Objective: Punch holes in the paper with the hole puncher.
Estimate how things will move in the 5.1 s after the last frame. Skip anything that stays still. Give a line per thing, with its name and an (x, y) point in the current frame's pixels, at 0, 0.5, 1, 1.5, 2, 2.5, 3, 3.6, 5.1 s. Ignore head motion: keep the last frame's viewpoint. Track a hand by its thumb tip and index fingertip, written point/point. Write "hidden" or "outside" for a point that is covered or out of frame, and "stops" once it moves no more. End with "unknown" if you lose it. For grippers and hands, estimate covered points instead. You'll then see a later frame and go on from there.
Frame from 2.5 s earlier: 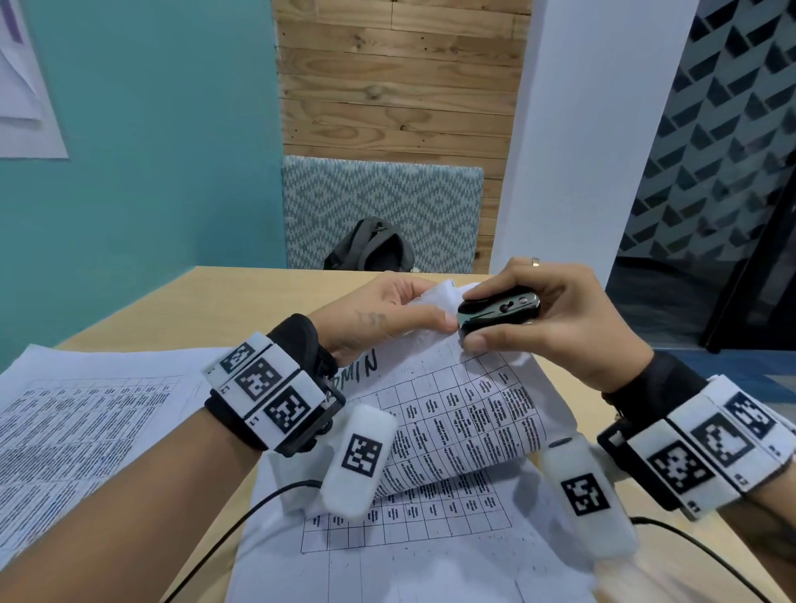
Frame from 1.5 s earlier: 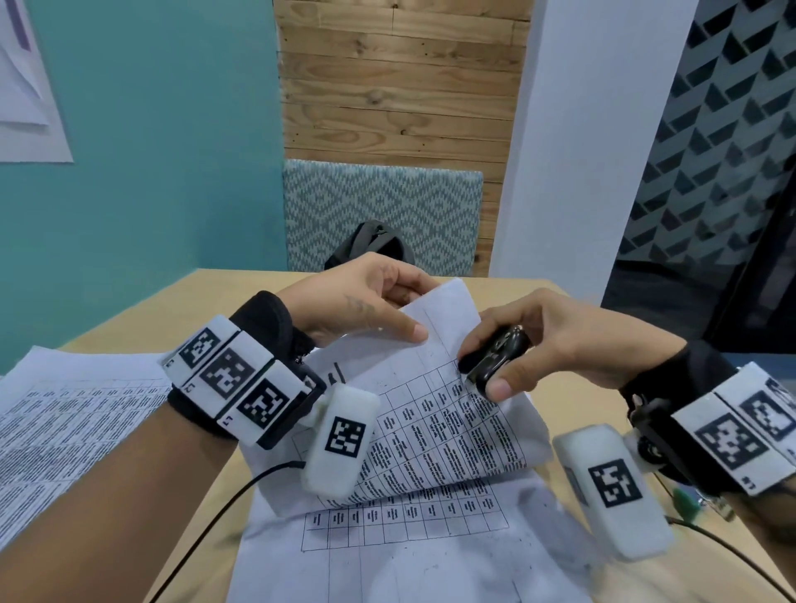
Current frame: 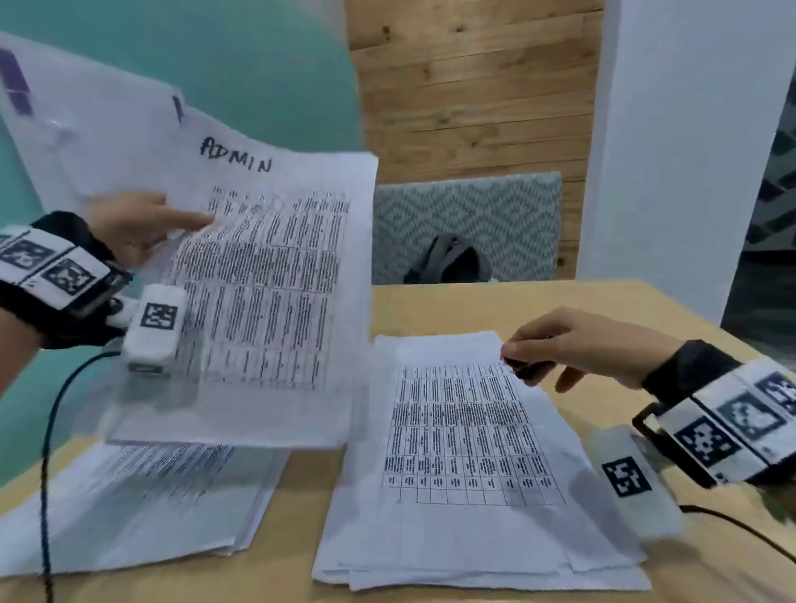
small black claw staple remover: (527, 368) (525, 422) (548, 451) (546, 446) (562, 365) (537, 308) (533, 229) (562, 325) (511, 321)
printed paper set marked ADMIN: (255, 286) (204, 449) (225, 397) stops
unlabelled printed paper set: (463, 441) (463, 441) (463, 441) (467, 432) (462, 405) (455, 382) (427, 297) (398, 298) (440, 372)
left hand: (248, 222)/(215, 230) (192, 378)/(164, 373) (426, 354)/(424, 334) (441, 338)/(427, 323) (445, 308)/(434, 311) (425, 298)/(410, 290) (397, 281)/(391, 277) (352, 316)/(394, 295) (482, 324)/(477, 333)
right hand: (500, 345)/(504, 367) (500, 410)/(513, 431) (516, 449)/(531, 456) (515, 439)/(531, 449) (538, 350)/(545, 368) (521, 287)/(513, 297) (529, 202)/(512, 210) (612, 334)/(546, 287) (491, 351)/(481, 305)

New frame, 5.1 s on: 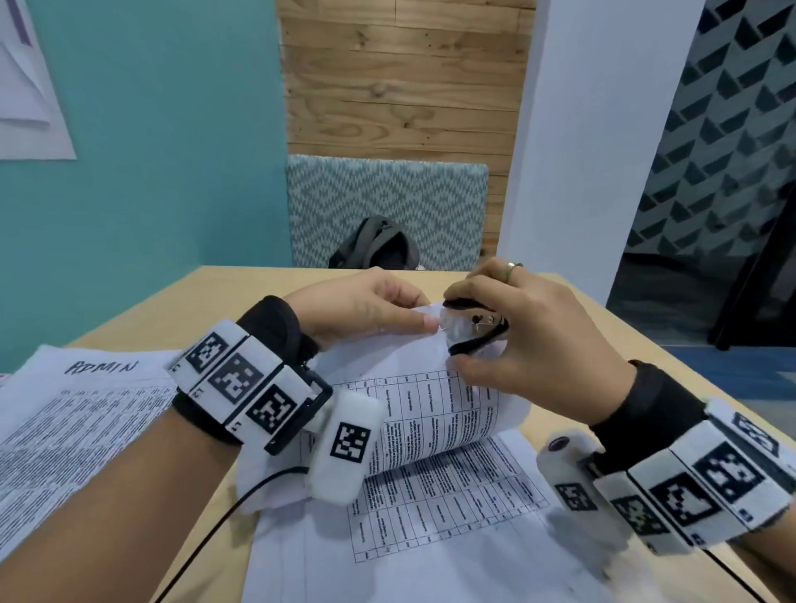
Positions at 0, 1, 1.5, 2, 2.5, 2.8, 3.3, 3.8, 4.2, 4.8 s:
small black claw staple remover: (476, 326) (480, 335) (481, 338) (487, 334) (510, 304) (502, 318) (504, 319) (490, 338) (485, 342) (485, 343)
unlabelled printed paper set: (410, 404) (413, 406) (416, 405) (418, 405) (439, 406) (426, 407) (418, 406) (416, 414) stops
left hand: (440, 328)/(435, 339) (458, 336)/(448, 341) (449, 332)/(451, 343) (452, 343)/(454, 345) (469, 328)/(474, 328) (454, 324)/(447, 334) (454, 321)/(437, 333) (445, 347)/(473, 323) (449, 347)/(469, 317) (453, 348)/(470, 327)
right hand: (454, 361)/(441, 305) (452, 370)/(446, 325) (452, 365)/(462, 335) (447, 366)/(455, 332) (478, 337)/(470, 303) (460, 348)/(468, 316) (472, 358)/(466, 309) (467, 380)/(453, 322) (465, 383)/(451, 330) (457, 371)/(465, 337)

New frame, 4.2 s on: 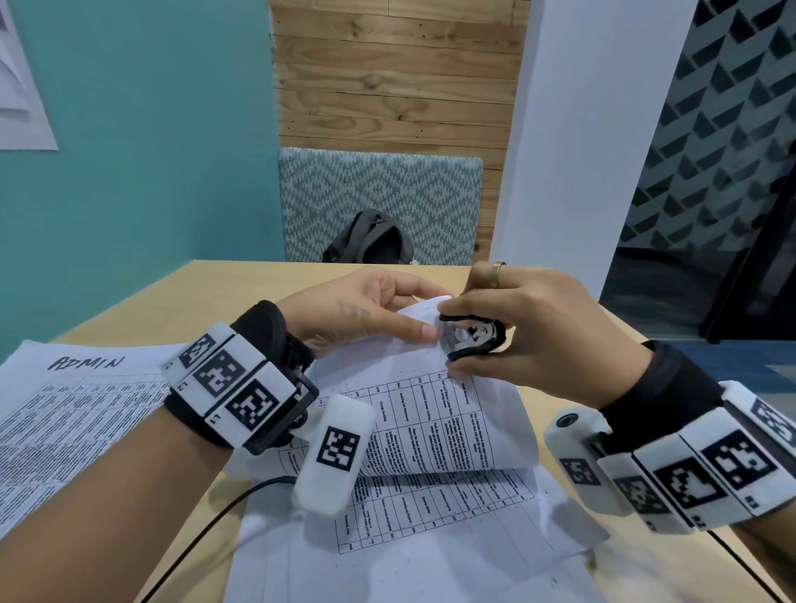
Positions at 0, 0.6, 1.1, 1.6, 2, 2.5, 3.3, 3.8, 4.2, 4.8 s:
small black claw staple remover: (471, 334) (471, 336) (491, 305) (505, 308) (507, 314) (498, 332) (533, 241) (469, 431) (474, 443) (474, 446)
unlabelled printed paper set: (404, 408) (408, 407) (413, 398) (407, 394) (394, 394) (419, 399) (381, 242) (24, 308) (46, 462) (41, 423)
left hand: (436, 340)/(456, 310) (440, 341)/(457, 320) (441, 330)/(455, 312) (430, 306)/(430, 293) (418, 317)/(426, 288) (438, 316)/(445, 277) (268, 214)/(275, 212) outside (5, 393)/outside (293, 351)/(297, 335)
right hand: (451, 376)/(437, 323) (443, 364)/(452, 330) (450, 339)/(447, 298) (462, 347)/(464, 314) (488, 370)/(471, 326) (482, 371)/(456, 332) (567, 244)/(514, 221) (443, 417)/(443, 432) (439, 433)/(449, 451) (439, 436)/(451, 455)

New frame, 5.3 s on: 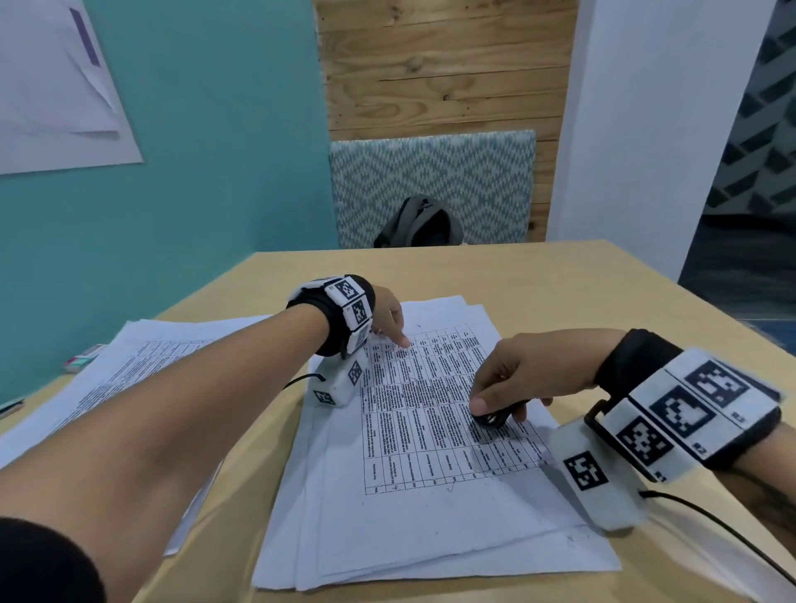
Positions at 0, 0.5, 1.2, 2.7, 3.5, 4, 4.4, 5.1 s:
small black claw staple remover: (495, 415) (497, 417) (527, 342) (551, 129) (513, 335) (538, 340) (477, 283) (464, 302)
printed paper set marked ADMIN: (435, 416) (440, 415) (421, 375) (319, 156) hidden (342, 334) (311, 308) (358, 333)
left hand: (405, 342)/(388, 331) (398, 334)/(382, 315) (390, 269)/(382, 273) (322, 178)/(327, 171) (323, 271)/(327, 253) (441, 284)/(420, 297) (430, 293)/(415, 310) (424, 298)/(429, 318)
right hand: (461, 404)/(474, 420) (461, 406)/(474, 419) (499, 314)/(498, 350) (500, 171)/(508, 106) (518, 365)/(478, 335) (511, 383)/(490, 344) (450, 322)/(444, 265) (435, 340)/(412, 287)

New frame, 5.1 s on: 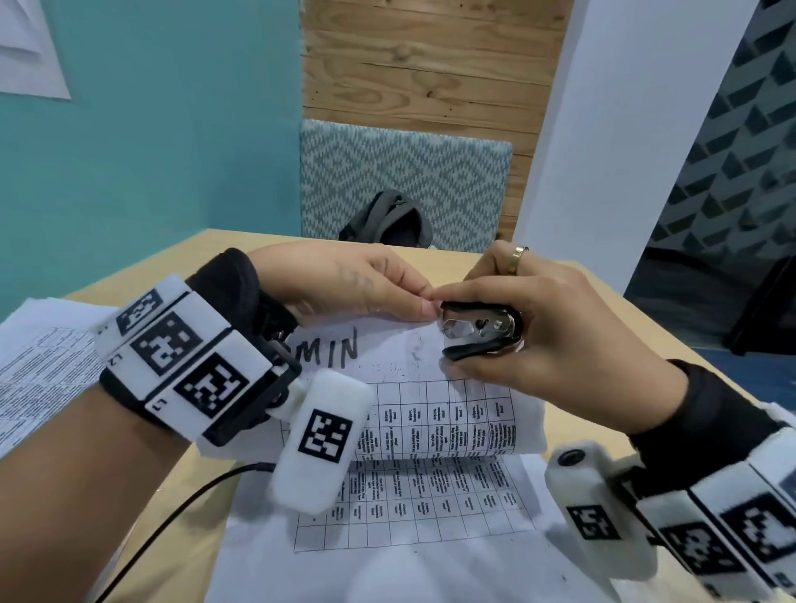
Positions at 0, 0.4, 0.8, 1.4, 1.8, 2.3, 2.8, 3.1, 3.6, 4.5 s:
small black claw staple remover: (481, 329) (482, 331) (485, 329) (490, 329) (488, 334) (481, 343) (483, 352) (496, 334) (556, 290) (505, 321)
printed paper set marked ADMIN: (398, 398) (400, 400) (402, 398) (406, 399) (406, 403) (408, 407) (411, 412) (414, 400) (409, 366) (403, 389)
left hand: (428, 317)/(426, 337) (435, 317)/(437, 339) (438, 361)/(441, 349) (447, 357)/(451, 349) (443, 349)/(450, 349) (447, 360)/(448, 357) (452, 364)/(455, 356) (459, 354)/(462, 350) (451, 298)/(432, 313) (451, 321)/(460, 331)
right hand: (442, 372)/(419, 305) (443, 368)/(432, 316) (447, 376)/(433, 316) (454, 377)/(433, 312) (454, 378)/(432, 320) (458, 376)/(461, 344) (466, 377)/(472, 359) (458, 368)/(453, 340) (509, 338)/(501, 295) (474, 360)/(454, 300)

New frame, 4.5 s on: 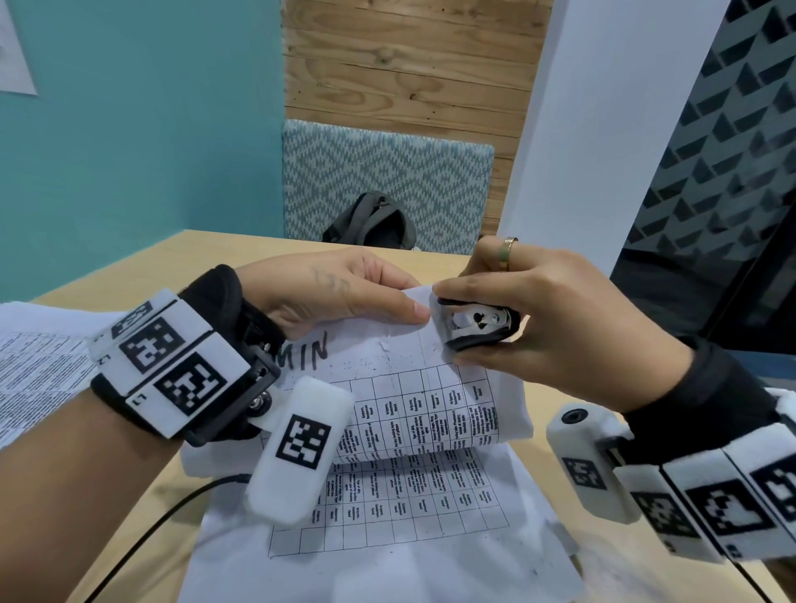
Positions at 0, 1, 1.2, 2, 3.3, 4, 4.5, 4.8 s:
small black claw staple remover: (479, 323) (473, 328) (477, 325) (508, 278) (540, 301) (735, 129) (549, 261) (504, 333)
printed paper set marked ADMIN: (379, 392) (382, 393) (383, 388) (396, 379) (392, 322) (422, 180) (49, 374) (13, 453)
left hand: (426, 323)/(437, 333) (448, 340)/(438, 337) (457, 333)/(450, 330) (450, 309)/(465, 313) (416, 301)/(422, 243) (311, 119)/(322, 117) outside outside
right hand: (448, 361)/(429, 303) (445, 342)/(453, 322) (449, 345)/(452, 320) (457, 344)/(469, 298) (521, 375)/(477, 320) (772, 133)/(639, 113) (523, 289)/(487, 236) (485, 378)/(446, 329)

